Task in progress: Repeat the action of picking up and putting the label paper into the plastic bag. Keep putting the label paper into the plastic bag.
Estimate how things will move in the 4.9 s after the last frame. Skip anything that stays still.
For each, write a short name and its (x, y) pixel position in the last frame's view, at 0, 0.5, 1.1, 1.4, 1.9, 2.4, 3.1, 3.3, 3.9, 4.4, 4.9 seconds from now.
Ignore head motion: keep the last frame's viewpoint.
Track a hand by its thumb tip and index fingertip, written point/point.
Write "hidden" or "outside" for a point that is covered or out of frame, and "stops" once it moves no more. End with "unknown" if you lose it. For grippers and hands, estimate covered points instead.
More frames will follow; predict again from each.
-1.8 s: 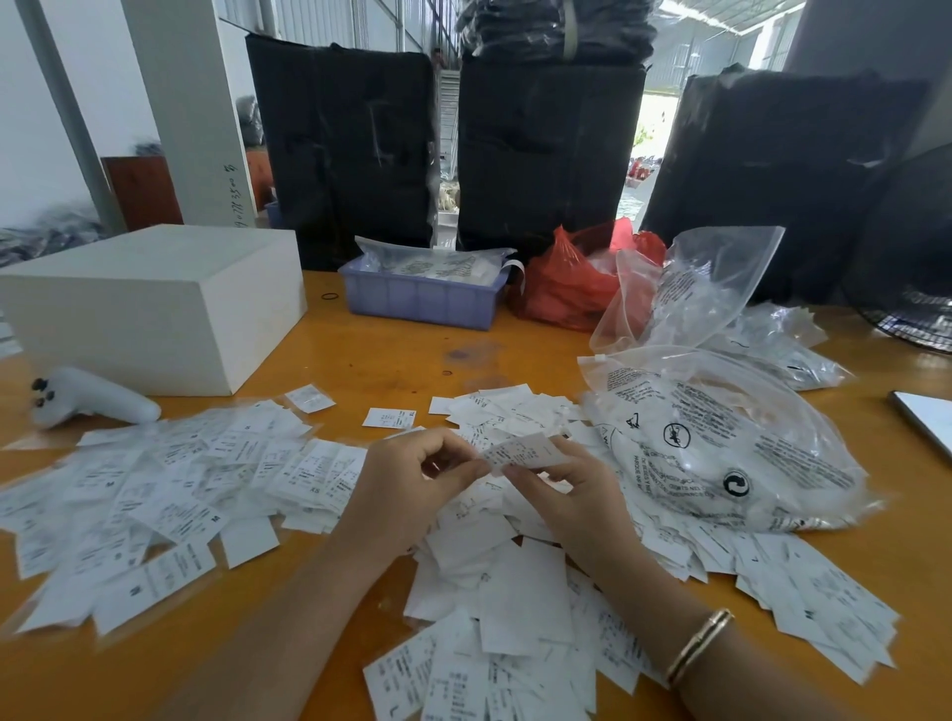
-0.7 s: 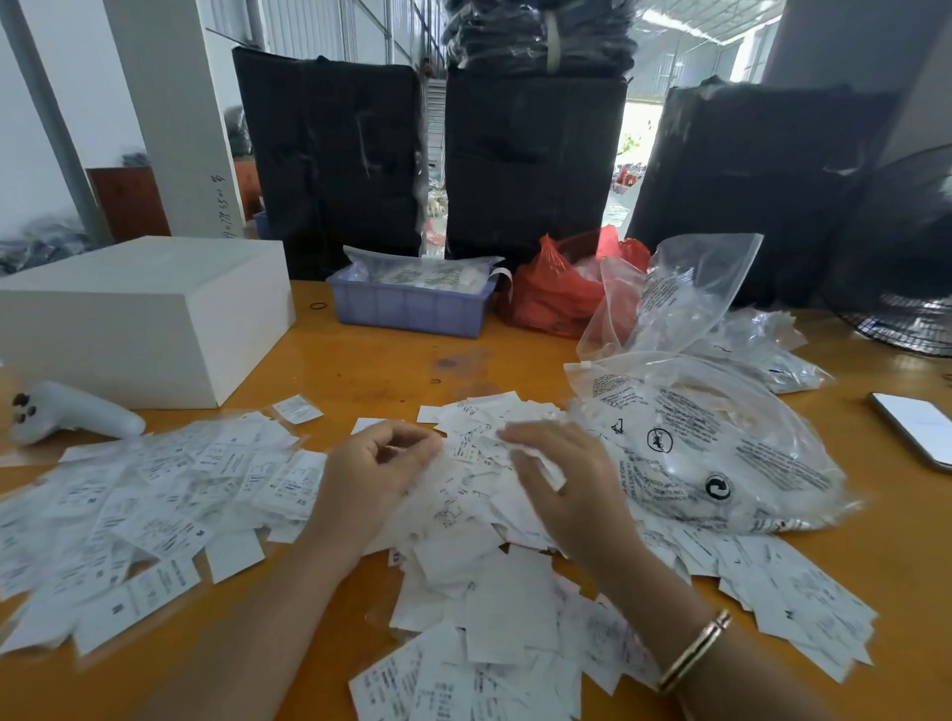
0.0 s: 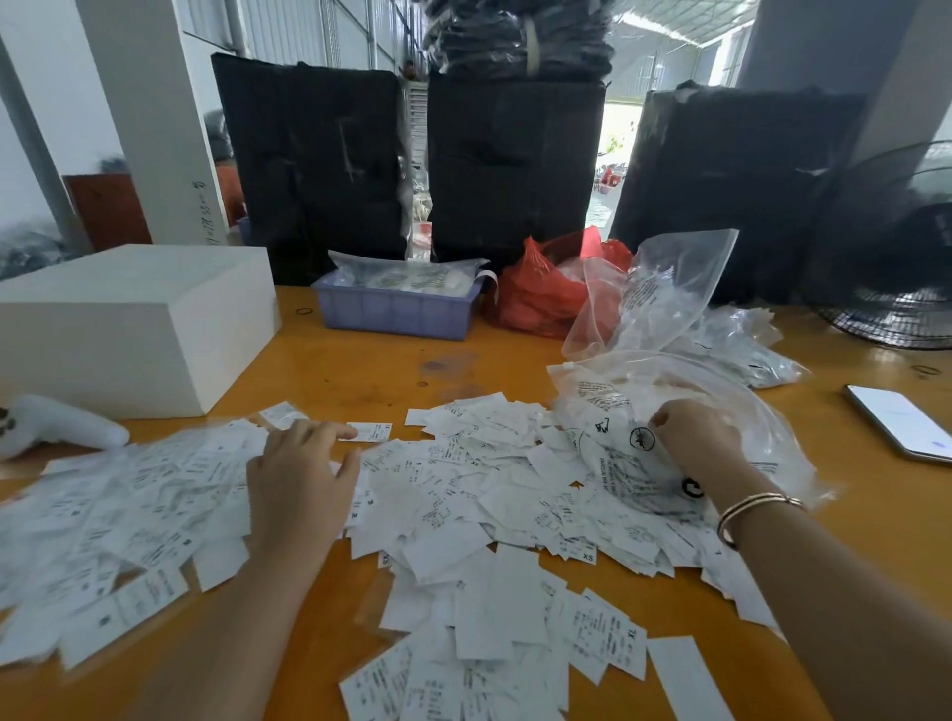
small clear plastic sleeve: hidden hidden hidden (459, 493) (422, 494) (429, 487) (498, 461) (477, 470) (456, 501) (450, 478) (437, 491)
white printed paper label: hidden hidden hidden hidden hidden hidden hidden hidden hidden (517, 452) (478, 464)
left hand: (353, 449)/(342, 433) (399, 457)/(403, 449) (456, 469)/(463, 450) (438, 462)/(443, 468) (409, 456)/(428, 434) (416, 446)/(425, 440) (432, 458)/(431, 432) (445, 460)/(442, 434) (467, 463)/(472, 458) (435, 444)/(450, 451) (442, 449)/(451, 454)
right hand: (660, 423)/(651, 432) (632, 366)/(624, 382) (457, 470)/(452, 490) (482, 451)/(468, 463) (448, 510)/(445, 474) (457, 501)/(471, 518) (538, 438)/(523, 424) (518, 443)/(496, 423) (465, 472)/(469, 486) (515, 459)/(508, 448) (503, 452)/(475, 456)

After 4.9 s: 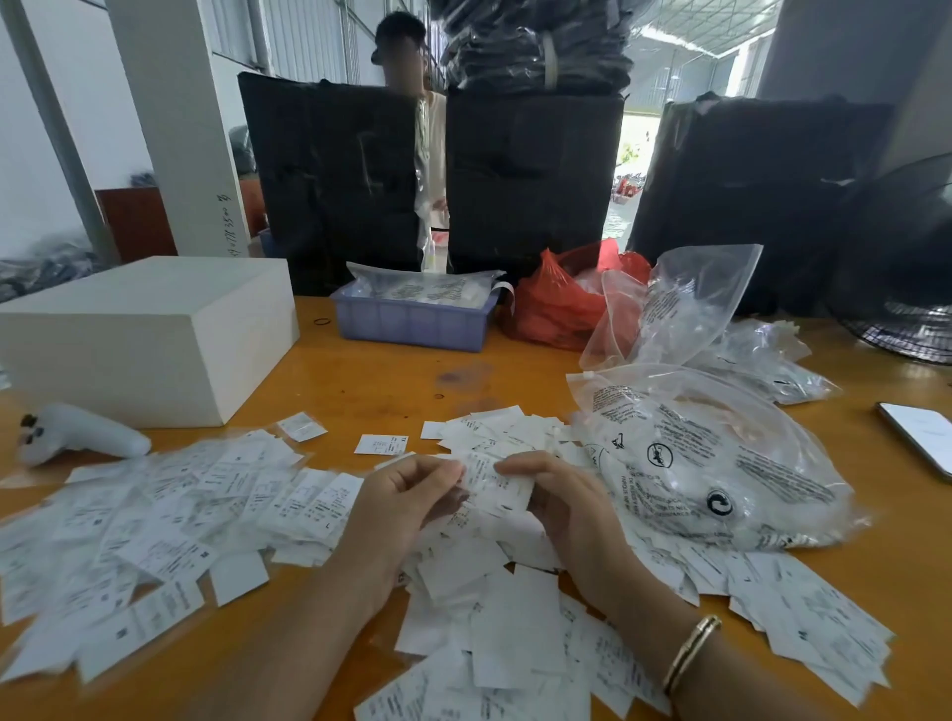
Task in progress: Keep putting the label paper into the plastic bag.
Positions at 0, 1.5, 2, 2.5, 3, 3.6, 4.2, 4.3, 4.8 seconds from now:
small clear plastic sleeve: (454, 508) (445, 506) (451, 514) (441, 499) (442, 504) (439, 490) (437, 496) (438, 497) (436, 505)
white printed paper label: (495, 482) (491, 472) (502, 478) (520, 457) (499, 470) (518, 457) stops
left hand: (459, 466)/(468, 470) (455, 460)/(459, 464) (465, 472)/(465, 464) (453, 451)/(461, 463) (456, 454)/(456, 456) (439, 447)/(458, 447) (450, 455)/(455, 447) (453, 461)/(458, 452) (457, 470)/(445, 449)
right hand: (521, 469)/(493, 473) (516, 470)/(507, 462) (519, 470)/(510, 455) (537, 456)/(533, 444) (520, 468)/(514, 460) (535, 461)/(533, 447) (539, 464)/(533, 458) stops

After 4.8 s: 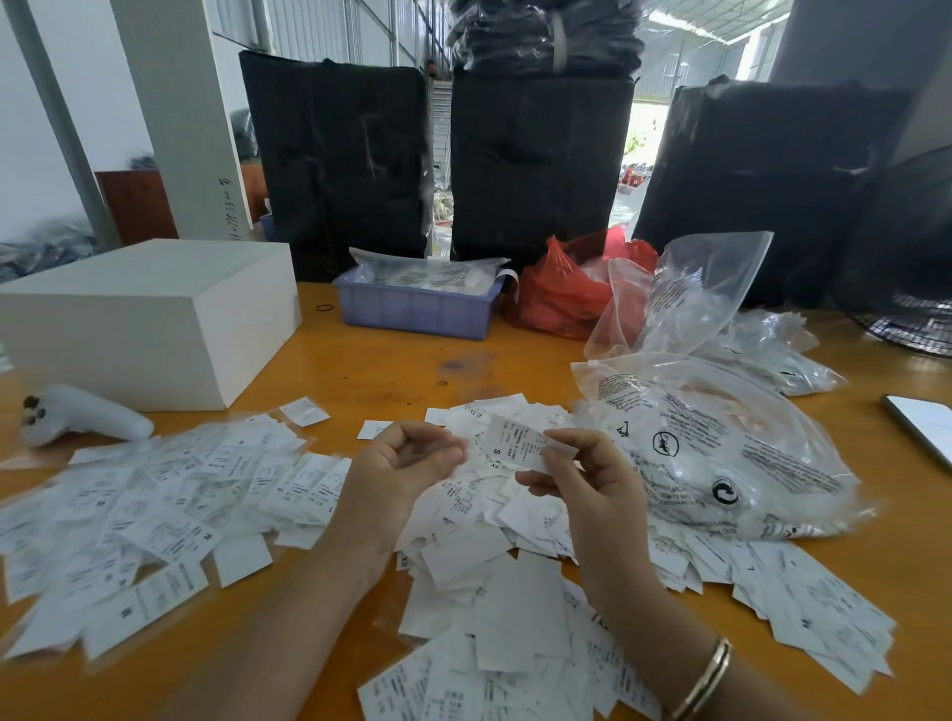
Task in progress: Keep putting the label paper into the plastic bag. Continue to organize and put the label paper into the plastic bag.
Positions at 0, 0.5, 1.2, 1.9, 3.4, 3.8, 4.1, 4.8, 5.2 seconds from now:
white printed paper label: (528, 447) (514, 450) (507, 457) (517, 455) (515, 439) (514, 441) (513, 444) (519, 444) (505, 454)
left hand: (462, 455)/(450, 435) (463, 459)/(463, 440) (467, 452)/(467, 438) (464, 441)/(472, 449) (451, 434)/(477, 447) (452, 432)/(475, 445) stops
right hand: (548, 447)/(542, 441) (533, 453)/(529, 449) (524, 460)/(518, 455) (535, 454)/(526, 443) (535, 443)/(530, 441) (536, 446)/(532, 444) (533, 449)/(529, 445) (539, 448)/(535, 444) (527, 456)/(522, 455)

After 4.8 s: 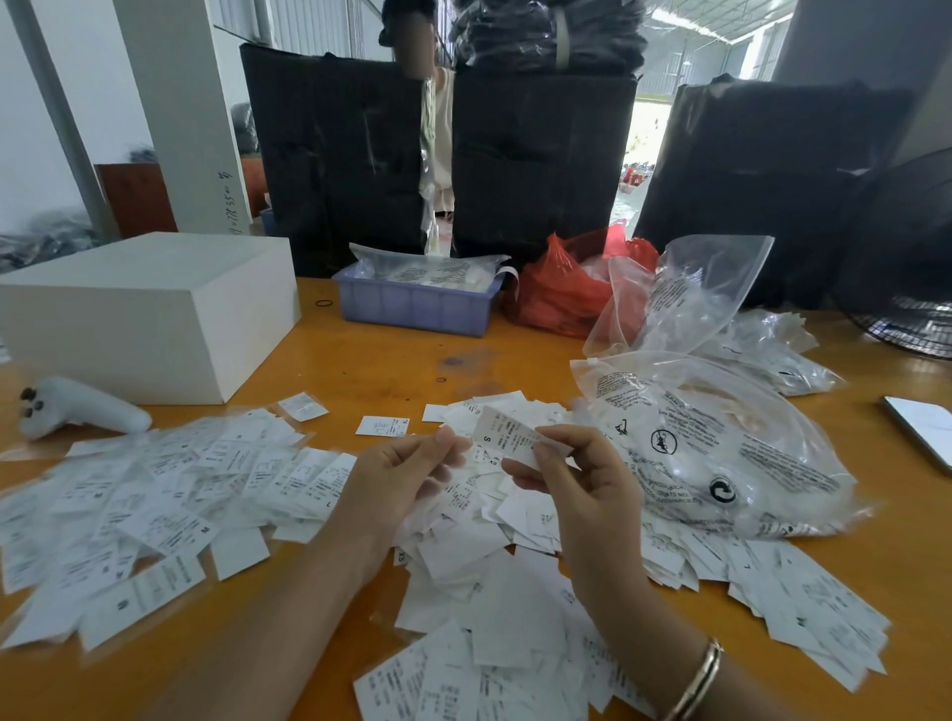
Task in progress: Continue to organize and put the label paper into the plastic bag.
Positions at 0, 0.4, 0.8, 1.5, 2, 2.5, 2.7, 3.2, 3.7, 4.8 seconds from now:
small clear plastic sleeve: (436, 491) (438, 490) (444, 493) (471, 496) (455, 504) (371, 448) hidden hidden hidden hidden
white printed paper label: (518, 440) (504, 450) (495, 469) (487, 492) (458, 504) (372, 446) hidden hidden hidden hidden
left hand: (447, 426)/(470, 439) (449, 428)/(470, 438) (460, 441)/(472, 440) (494, 479)/(495, 457) (477, 466)/(480, 452) (381, 437)/(375, 418) (373, 444)/(366, 417) (488, 509)/(500, 506) (483, 506)/(499, 504) (468, 456)/(471, 461)
right hand: (538, 445)/(533, 441) (525, 453)/(520, 451) (513, 469)/(501, 461) (506, 484)/(482, 469) (481, 481)/(472, 479) (654, 393)/(632, 377) (673, 418)/(668, 401) (670, 430)/(664, 411) (684, 415)/(674, 395) (515, 460)/(501, 442)

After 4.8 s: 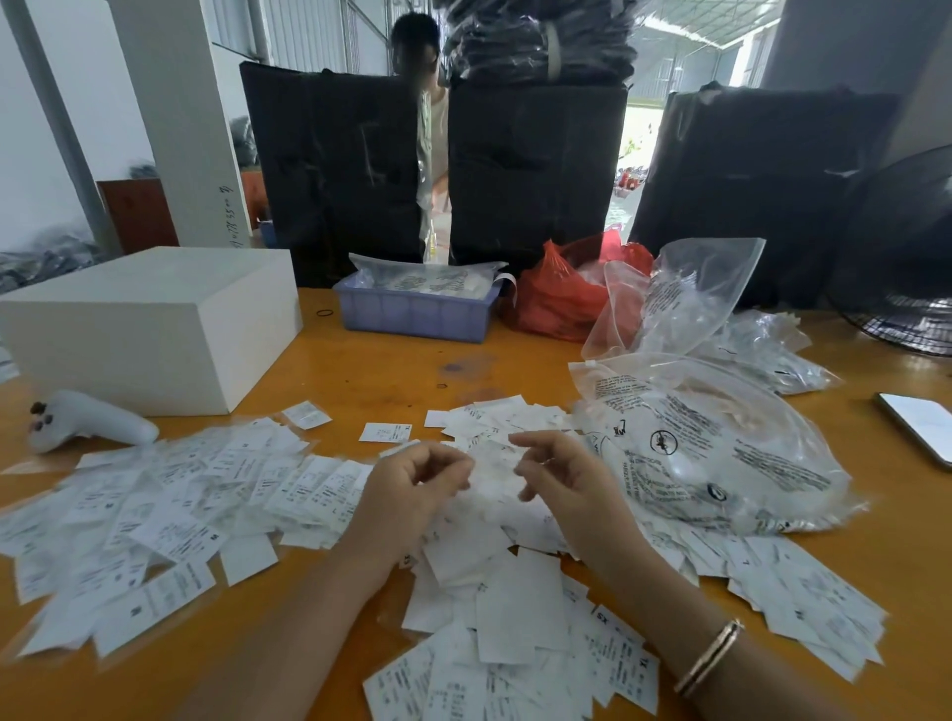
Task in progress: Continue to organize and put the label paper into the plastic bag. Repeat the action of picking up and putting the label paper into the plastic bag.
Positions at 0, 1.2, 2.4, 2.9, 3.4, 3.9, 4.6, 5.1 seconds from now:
small clear plastic sleeve: (473, 502) (469, 513) (461, 514) (472, 526) stops
white printed paper label: hidden hidden (566, 441) (537, 458) (531, 463) (534, 458) (524, 468) (528, 467)
left hand: (470, 459)/(473, 464) (476, 462)/(478, 463) (472, 455)/(477, 463) (497, 483)/(492, 483) (497, 478)/(489, 476) (497, 479)/(489, 477) (494, 478)/(489, 476) (490, 470)/(490, 476)
right hand: (516, 463)/(502, 445) (534, 461)/(550, 412) (547, 457)/(570, 405) (526, 462)/(529, 459) (519, 463)/(528, 467) (524, 457)/(529, 460) (517, 467)/(525, 471) (524, 469)/(528, 468)

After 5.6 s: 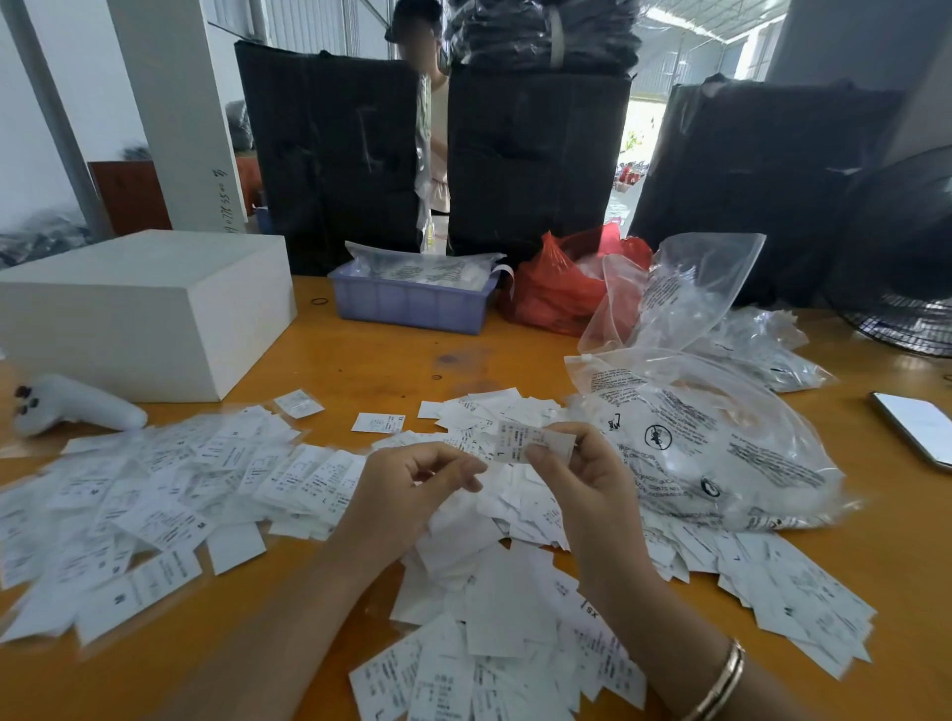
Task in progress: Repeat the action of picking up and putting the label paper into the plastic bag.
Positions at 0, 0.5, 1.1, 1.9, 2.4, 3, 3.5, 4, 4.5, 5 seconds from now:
white printed paper label: (535, 444) (531, 449) (526, 454) (519, 465) (529, 453) (550, 446) (531, 471) (525, 478) (518, 493) (516, 479)
left hand: (479, 458)/(485, 466) (484, 462)/(489, 475) (488, 466)/(491, 485) (482, 465)/(488, 471) (481, 459)/(496, 475) (479, 458)/(500, 464) (486, 465)/(501, 482) (484, 464)/(492, 491) (500, 486)/(503, 493) (491, 469)/(490, 492)
right hand: (525, 445)/(528, 450) (522, 449)/(522, 448) (516, 452)/(519, 452) (514, 462)/(511, 466) (525, 451)/(521, 450) (555, 440)/(546, 468) (532, 465)/(508, 458) (529, 470)/(508, 467) (520, 482)/(496, 476) (518, 472)/(502, 461)

